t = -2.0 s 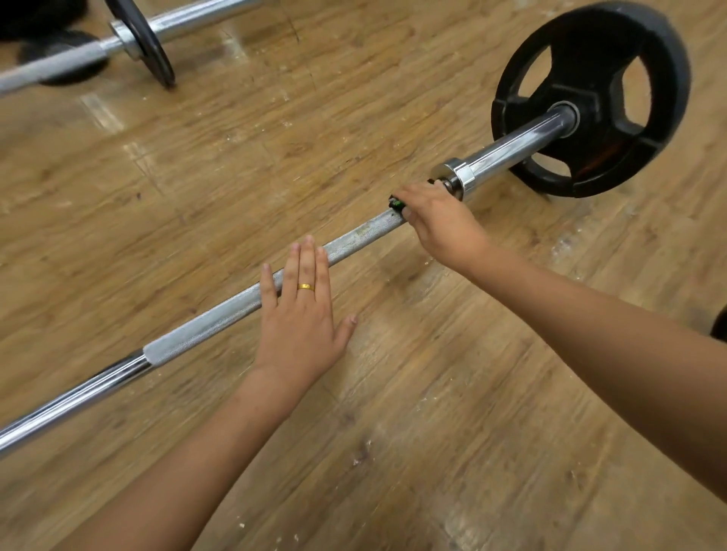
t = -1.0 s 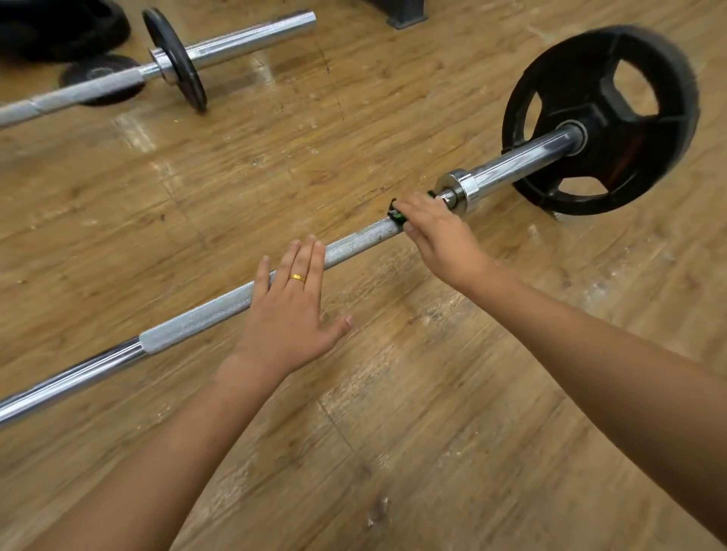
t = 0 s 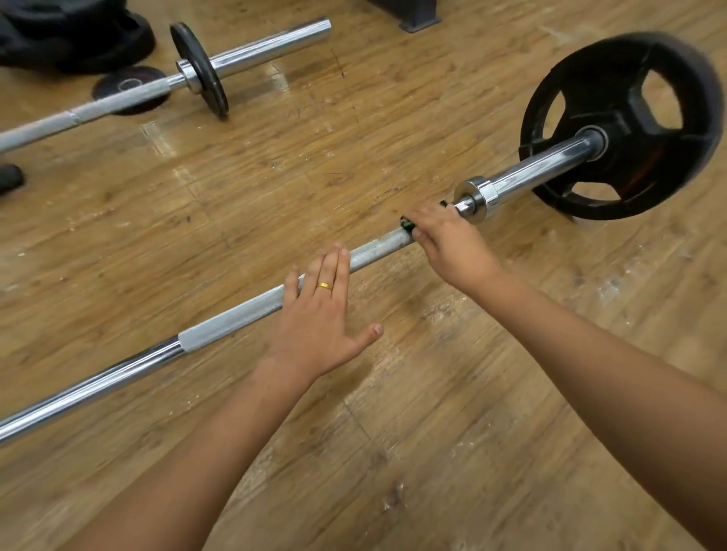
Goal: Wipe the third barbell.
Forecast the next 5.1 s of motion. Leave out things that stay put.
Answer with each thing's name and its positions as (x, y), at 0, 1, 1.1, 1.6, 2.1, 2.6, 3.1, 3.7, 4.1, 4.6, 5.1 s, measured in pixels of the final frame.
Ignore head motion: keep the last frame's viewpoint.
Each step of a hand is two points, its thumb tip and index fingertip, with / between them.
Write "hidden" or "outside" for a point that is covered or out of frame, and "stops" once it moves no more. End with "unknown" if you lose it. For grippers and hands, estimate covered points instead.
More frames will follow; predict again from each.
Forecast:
black and green cloth: (410, 224) (426, 287) (438, 284) (486, 285) (503, 307) (498, 312) (481, 293) (438, 288) (453, 261) (466, 249) (506, 209)
barbell with large black plate: (383, 245) (404, 309) (416, 311) (454, 323) (473, 341) (471, 349) (456, 329) (428, 311) (446, 282) (444, 269) (498, 238)
left hand: (383, 320)/(341, 249) (407, 379)/(375, 311) (407, 366)/(382, 299) (424, 400)/(405, 324) (438, 436)/(416, 356) (440, 437)/(418, 360) (423, 412)/(404, 340) (410, 385)/(394, 304) (425, 365)/(429, 297) (388, 323)/(420, 258) (490, 305)/(486, 240)
right hand: (420, 230)/(408, 217) (433, 299)/(421, 283) (446, 288)/(434, 275) (494, 293)/(479, 278) (514, 323)/(503, 302) (510, 323)/(494, 306) (493, 301)/(482, 290) (447, 303)/(437, 284) (460, 267)/(451, 258) (475, 260)/(466, 233) (516, 227)/(507, 200)

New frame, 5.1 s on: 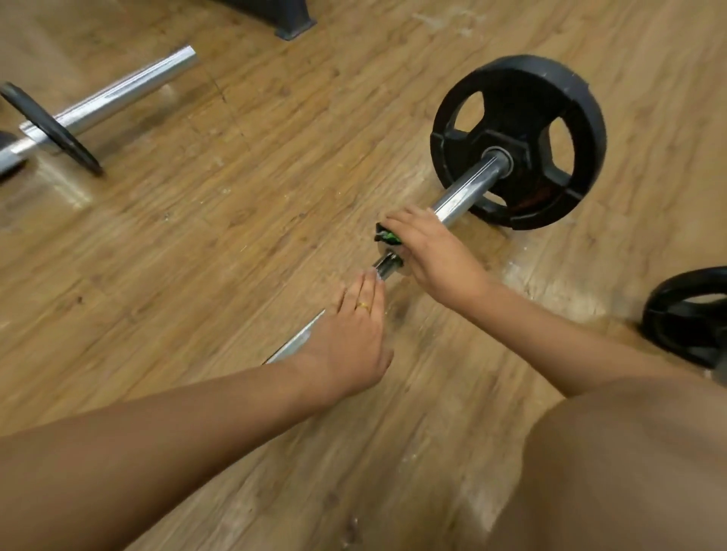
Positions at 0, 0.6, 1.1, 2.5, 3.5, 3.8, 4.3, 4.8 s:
black and green cloth: (389, 235) (373, 239) (392, 253) (460, 305) (417, 266) (391, 247) (376, 232) (349, 216)
barbell with large black plate: (385, 267) (316, 329) (329, 345) (458, 336) (405, 292) (364, 297) (371, 261) (350, 244)
left hand: (392, 333)/(376, 271) (393, 319)/(365, 260) (414, 325)/(386, 270) (450, 411)/(442, 350) (400, 356)/(393, 284) (347, 372)/(345, 296) (396, 307)/(354, 265) (370, 290)/(332, 250)
right hand: (401, 251)/(387, 226) (384, 248)/(374, 241) (403, 264)/(391, 254) (471, 321)/(455, 293) (427, 287)/(414, 258) (404, 259)/(389, 239) (389, 244)/(371, 222) (363, 222)/(350, 209)

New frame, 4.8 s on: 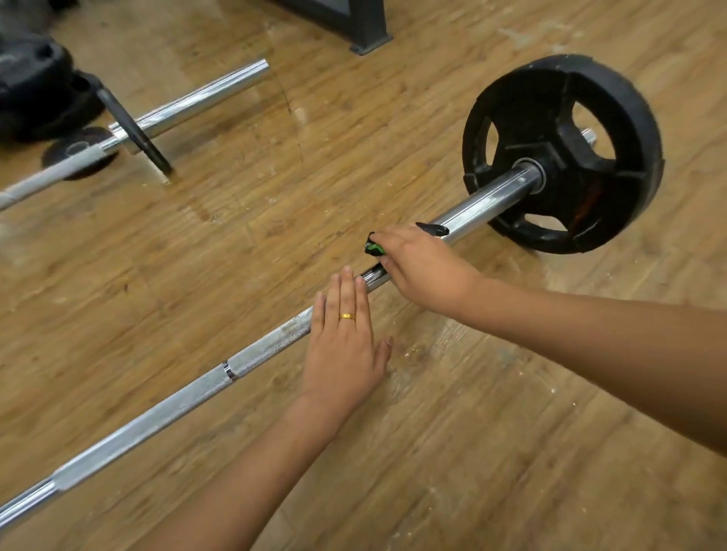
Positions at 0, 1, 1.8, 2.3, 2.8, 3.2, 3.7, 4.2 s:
black and green cloth: (376, 247) (371, 240) (375, 202) (383, 211) (382, 205) (385, 212) (398, 218) (438, 207)
barbell with large black plate: (373, 277) (352, 256) (346, 238) (348, 238) (349, 239) (348, 241) (362, 249) (375, 263)
left hand: (386, 332)/(353, 280) (368, 306)/(335, 250) (361, 280)/(323, 235) (364, 286)/(324, 233) (364, 290)/(325, 234) (359, 295)/(332, 241) (376, 308)/(343, 243) (398, 305)/(357, 258)
right hand: (389, 255)/(379, 238) (389, 258)/(371, 224) (383, 208)/(373, 183) (397, 222)/(377, 199) (398, 210)/(379, 191) (403, 218)/(379, 200) (416, 229)/(392, 201) (425, 239)/(407, 203)

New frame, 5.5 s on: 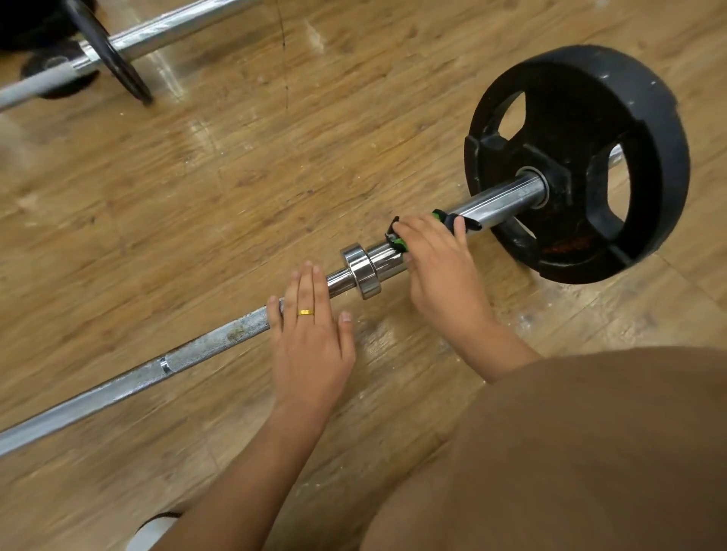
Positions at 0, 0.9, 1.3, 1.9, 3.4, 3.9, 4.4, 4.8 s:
black and green cloth: (429, 224) (428, 267) (426, 286) (440, 265) (406, 172) (387, 160) (383, 154) (380, 151)
barbell with large black plate: (340, 281) (361, 310) (369, 327) (366, 318) (363, 209) (355, 193) (356, 184) (357, 179)
left hand: (339, 310)/(313, 269) (371, 342)/(338, 300) (365, 350)/(345, 314) (371, 340)/(337, 301) (366, 242)/(334, 195) (362, 220)/(323, 174) (356, 241)/(330, 176) (345, 248)/(337, 173)
right hand: (416, 252)/(399, 219) (409, 315)/(396, 275) (423, 318)/(407, 289) (432, 298)/(427, 268) (398, 212)/(384, 170) (399, 174)/(387, 139) (391, 163)/(381, 136) (393, 164)/(379, 129)

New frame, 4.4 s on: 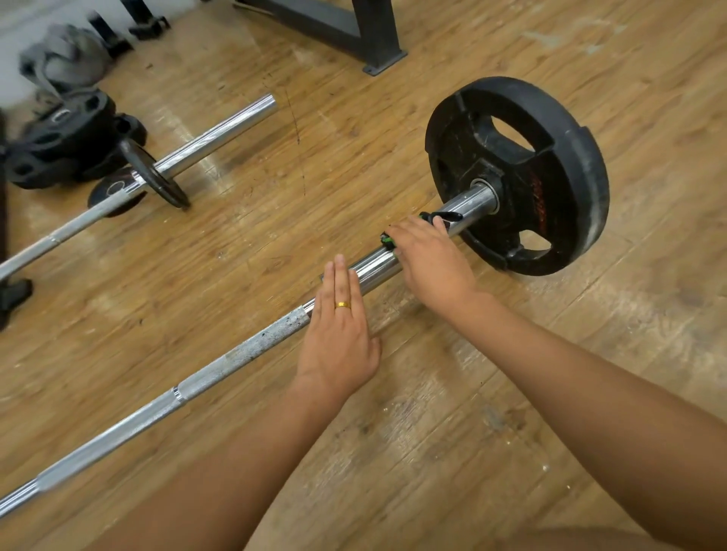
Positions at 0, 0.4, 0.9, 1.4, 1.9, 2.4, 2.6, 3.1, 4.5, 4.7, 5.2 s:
black and green cloth: (393, 237) (390, 235) (386, 233) (353, 223) (368, 195) (376, 187) (401, 173) (415, 196) (473, 234) (465, 254) (496, 257)
barbell with large black plate: (370, 272) (370, 267) (361, 259) (339, 245) (340, 224) (339, 221) (348, 223) (358, 242) (415, 291) (421, 297) (441, 310)
left hand: (377, 327)/(344, 269) (366, 335)/(350, 265) (367, 325)/(342, 258) (355, 286)/(323, 226) (353, 276)/(318, 222) (358, 268)/(314, 226) (362, 277)/(318, 230) (358, 262)/(332, 227) (406, 367)/(385, 305) (409, 359)/(390, 295) (422, 390)/(409, 320)
right hand: (402, 245)/(389, 221) (405, 245)/(387, 215) (403, 247)/(384, 221) (368, 235)/(348, 211) (377, 202)/(364, 180) (388, 196)/(373, 174) (410, 180)/(401, 168) (429, 199)/(414, 178) (488, 239)/(468, 215) (483, 265)/(461, 237) (514, 267)/(496, 234)

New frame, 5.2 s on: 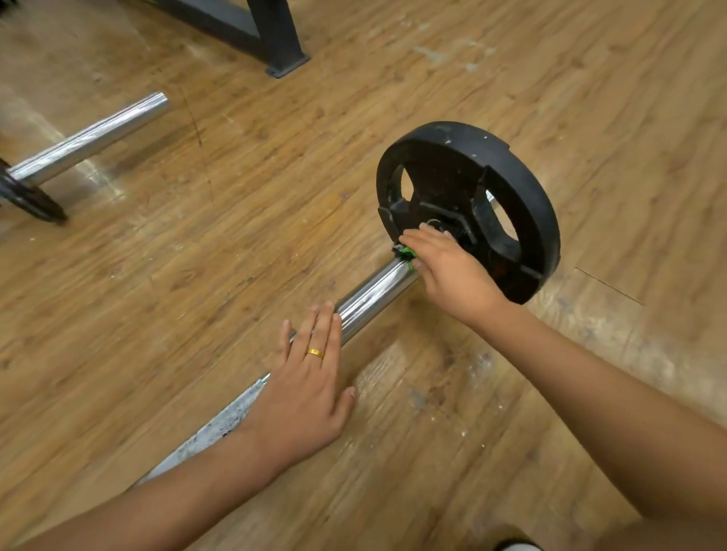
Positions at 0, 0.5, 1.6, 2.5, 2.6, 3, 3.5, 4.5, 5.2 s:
black and green cloth: (406, 251) (402, 281) (378, 274) (347, 217) (348, 208) (334, 199) (311, 188) (281, 174) (165, 168)
barbell with large black plate: (361, 306) (369, 324) (353, 312) (309, 263) (305, 257) (287, 243) (274, 225) (246, 202) (126, 217)
left hand: (351, 385)/(332, 319) (366, 419)/(350, 342) (348, 404)/(332, 336) (312, 335)/(277, 279) (312, 327)/(274, 270) (294, 308)/(254, 252) (277, 303)/(249, 241) (262, 263)/(220, 210) (90, 278)/(42, 229)
right hand: (421, 259)/(404, 230) (420, 294)/(397, 266) (395, 286)/(370, 258) (363, 223)/(345, 204) (361, 214)/(346, 195) (347, 209)/(334, 184) (324, 195)/(309, 172) (307, 185)/(278, 156) (233, 185)/(157, 146)

